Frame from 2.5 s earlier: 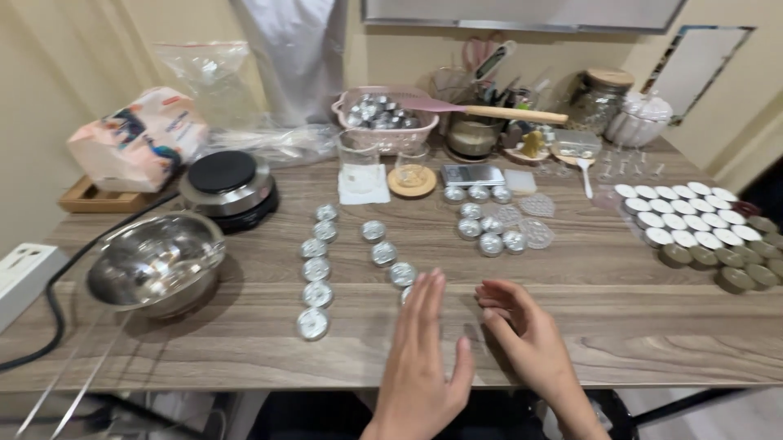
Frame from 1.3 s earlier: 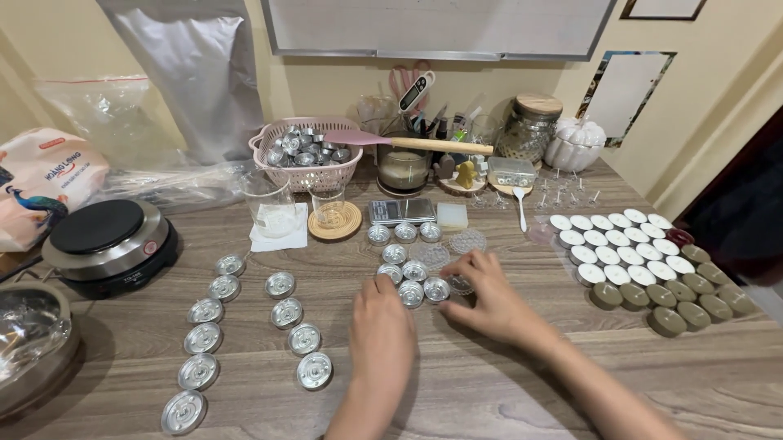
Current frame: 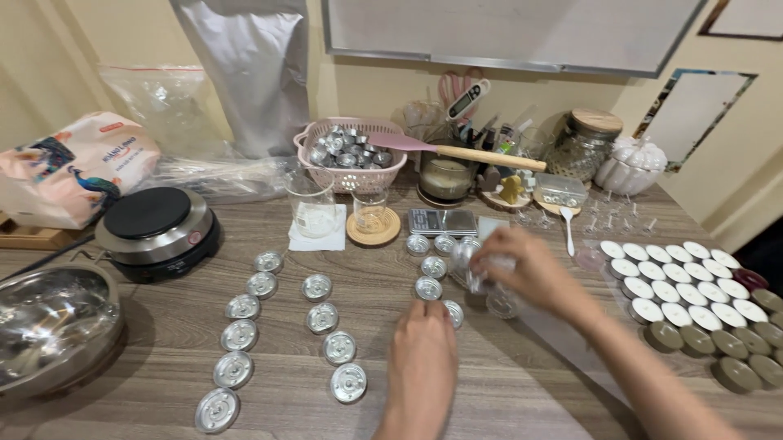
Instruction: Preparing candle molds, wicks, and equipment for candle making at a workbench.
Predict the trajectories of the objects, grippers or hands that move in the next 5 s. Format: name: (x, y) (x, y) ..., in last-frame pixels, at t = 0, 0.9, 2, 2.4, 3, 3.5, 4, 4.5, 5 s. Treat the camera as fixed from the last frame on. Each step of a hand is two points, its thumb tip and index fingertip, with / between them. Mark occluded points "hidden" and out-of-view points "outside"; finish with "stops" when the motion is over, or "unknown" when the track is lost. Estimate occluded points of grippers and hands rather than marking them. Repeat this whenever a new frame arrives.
aluminum tealight cup: (470, 244) (470, 244) (470, 244) (470, 244) (470, 244) (469, 248) (464, 220) (367, 132) hidden
aluminum tealight cup: (433, 266) (433, 266) (433, 266) (433, 266) (433, 266) (433, 268) (444, 264) (445, 257) (437, 245)
aluminum tealight cup: (428, 288) (428, 288) (428, 288) (422, 272) hidden hidden hidden hidden hidden
aluminum tealight cup: (450, 314) (444, 312) (450, 315) (437, 293) hidden hidden hidden hidden hidden
left hand: (440, 322)/(436, 314) (435, 339)/(439, 322) (425, 332)/(408, 294) (432, 317)/(415, 299) (425, 322)/(412, 301) (431, 299)/(431, 279) (438, 282)/(438, 278) (442, 288)/(435, 266) (450, 257)/(425, 246)
right hand: (474, 269)/(472, 262) (385, 164)/(377, 161) (445, 298)/(438, 284) (435, 279)/(429, 276) (368, 148)/(362, 144) (483, 252)/(478, 245) (476, 232)/(473, 227) (377, 142)/(373, 136) (448, 239)/(435, 231)

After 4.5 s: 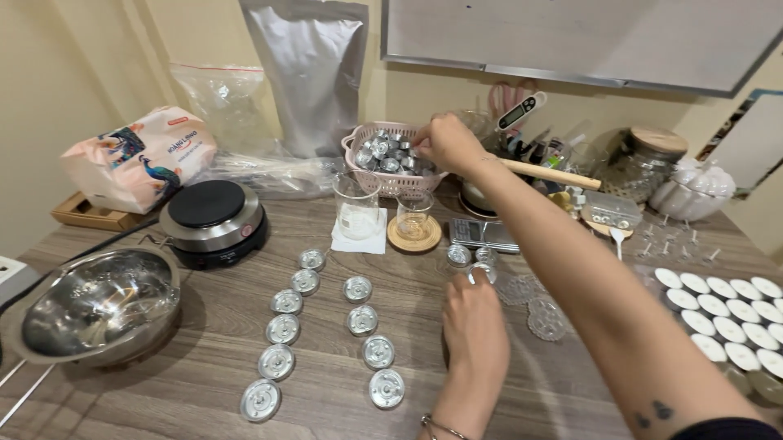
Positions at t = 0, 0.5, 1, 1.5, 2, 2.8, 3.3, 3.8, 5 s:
aluminum tealight cup: (458, 255) (458, 255) (458, 255) (458, 255) (458, 255) (458, 255) (468, 267) (430, 161) hidden
aluminum tealight cup: (486, 255) (486, 255) (486, 255) (486, 255) (490, 262) (426, 172) hidden hidden hidden
aluminum tealight cup: (481, 274) (474, 261) (429, 166) hidden hidden hidden hidden hidden hidden
clear round silicone mold: (546, 319) (546, 319) (546, 319) (546, 319) (546, 319) (546, 319) (546, 319) (546, 319) (581, 291)
clear round silicone mold: (515, 288) (515, 288) (515, 288) (515, 288) (515, 288) (515, 288) (515, 288) (515, 288) (577, 294)
left hand: (477, 305)/(470, 282) (488, 275)/(463, 261) (500, 284)/(459, 246) (481, 283)/(450, 249) (481, 283)/(456, 253) (478, 291)/(458, 261) (470, 279)/(443, 243) (472, 276)/(446, 242) (564, 295)/(548, 277)
right hand: (419, 153)/(415, 147) (487, 256)/(474, 246) (439, 162)/(435, 162) (482, 235)/(480, 233) (491, 253)/(494, 251) (437, 176)/(434, 169) (481, 274)/(479, 266) (442, 171)/(439, 166) (596, 298)/(597, 281)

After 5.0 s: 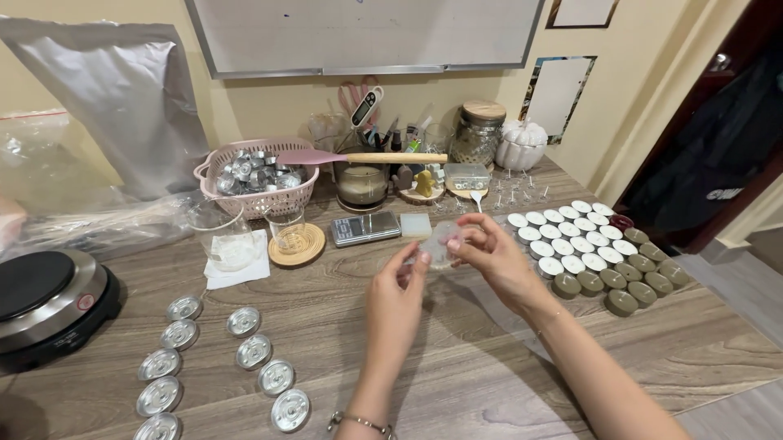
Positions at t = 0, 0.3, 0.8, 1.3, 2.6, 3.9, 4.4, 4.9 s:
clear round silicone mold: (440, 246) (440, 237) (435, 239) (430, 240) (413, 248) (390, 255) (388, 257) (412, 258)
clear round silicone mold: (437, 249) (438, 239) (433, 240) (427, 242) (410, 250) (389, 257) (387, 258) hidden
clear round silicone mold: hidden hidden hidden hidden hidden (439, 250) (439, 254) (419, 255)
left hand: (423, 254)/(412, 242) (422, 245)/(430, 238) (408, 244)/(427, 242) (404, 241)/(414, 238) (376, 253)/(395, 244) (374, 253)/(387, 250) (363, 259)/(379, 252) (379, 260)/(396, 253)
right hand: (449, 248)/(450, 234) (467, 230)/(450, 227) (465, 234)/(448, 237) (458, 241)/(443, 227) (412, 274)/(429, 225) (439, 260)/(451, 226) (431, 271)/(437, 235) (435, 248)/(430, 237)

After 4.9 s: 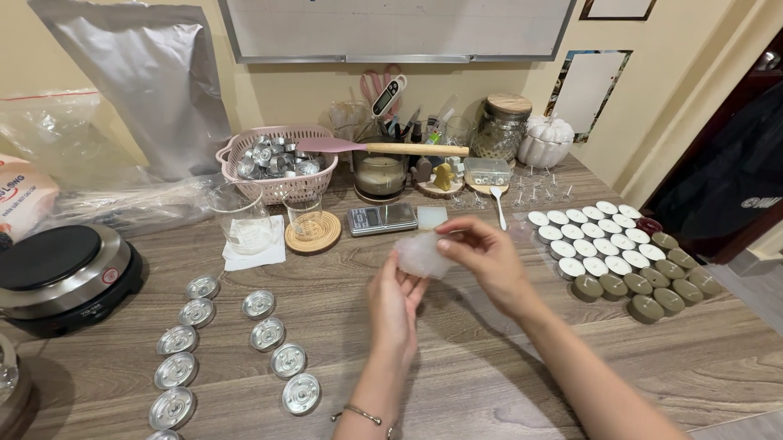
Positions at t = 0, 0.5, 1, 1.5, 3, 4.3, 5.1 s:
clear round silicone mold: (420, 255) (405, 254) (410, 250) (423, 240) (425, 235) (446, 107) (401, 155)
translucent square silicone mold: (432, 218) (432, 218) (431, 221) (427, 225) (422, 249) (377, 149) (395, 205)
left hand: (386, 256)/(403, 249) (393, 253)/(407, 250) (394, 249)/(405, 245) (398, 243)/(415, 239) (397, 233)/(414, 229) (417, 128)/(427, 139) (373, 172)/(401, 178)
right hand: (443, 247)/(439, 235) (443, 233)/(448, 217) (435, 236)/(442, 206) (441, 259)/(440, 214) (447, 250)/(456, 201) (481, 133)/(480, 100) (445, 155)/(420, 163)

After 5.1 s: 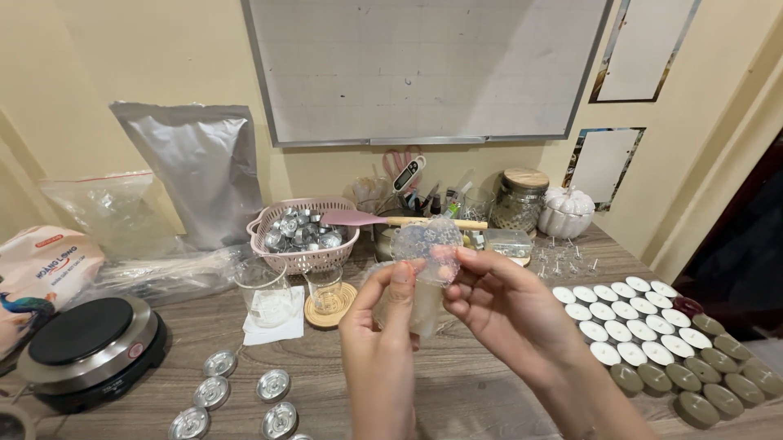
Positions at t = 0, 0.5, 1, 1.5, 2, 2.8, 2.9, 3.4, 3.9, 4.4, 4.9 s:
clear round silicone mold: (427, 248) (426, 281) (426, 312) (426, 324) (444, 328) (417, 344) (409, 343) (440, 363) (445, 340) (462, 319) (464, 317)
translucent square silicone mold: (422, 306) (422, 327) (421, 326) (427, 332) (441, 330) (417, 345) (409, 344) (436, 363) (440, 343) (456, 324) (459, 323)
left hand: (400, 269)/(427, 270) (397, 280)/(418, 275) (418, 314)/(384, 274) (414, 313)/(400, 289) (461, 334)/(415, 289) (434, 321)/(415, 304) (424, 316)/(403, 304) (438, 318)/(451, 333) (409, 306)/(445, 318) (425, 315)/(398, 292) (411, 311)/(391, 288)
right hand: (471, 248)/(446, 255) (462, 273)/(443, 273) (454, 303)/(439, 292) (435, 316)/(446, 291) (461, 305)/(436, 300) (437, 320)/(425, 311) (437, 333)/(427, 295) (441, 388)/(413, 330) (440, 363)/(423, 308) (452, 337)/(453, 283) (454, 335)/(460, 289)

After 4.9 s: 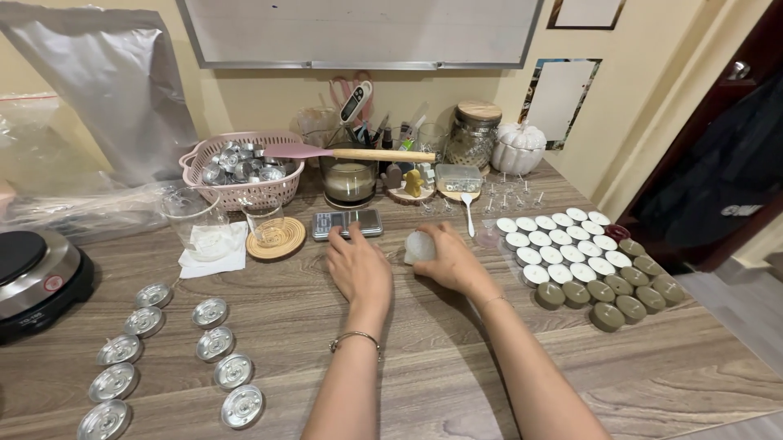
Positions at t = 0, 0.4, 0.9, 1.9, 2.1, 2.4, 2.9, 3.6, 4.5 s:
clear round silicone mold: (420, 247) (410, 223) (403, 224) (409, 227) stops
translucent square silicone mold: (416, 254) (408, 232) (402, 232) (407, 240) stops
left hand: (372, 248)/(352, 226) (370, 252)/(347, 227) (377, 253)/(351, 229) (379, 244)/(353, 225) (380, 244)/(355, 224) (391, 244)/(370, 232) (387, 244)/(360, 224) (381, 246)/(356, 225) (398, 241)/(378, 222)
right hand: (414, 269)/(421, 226) (413, 242)/(413, 209) (401, 244)/(404, 212) (441, 214)/(437, 211) (372, 189)/(370, 181) (250, 167)/(242, 164) (433, 143)/(427, 135) (557, 200)/(561, 200) (496, 175)/(509, 184)

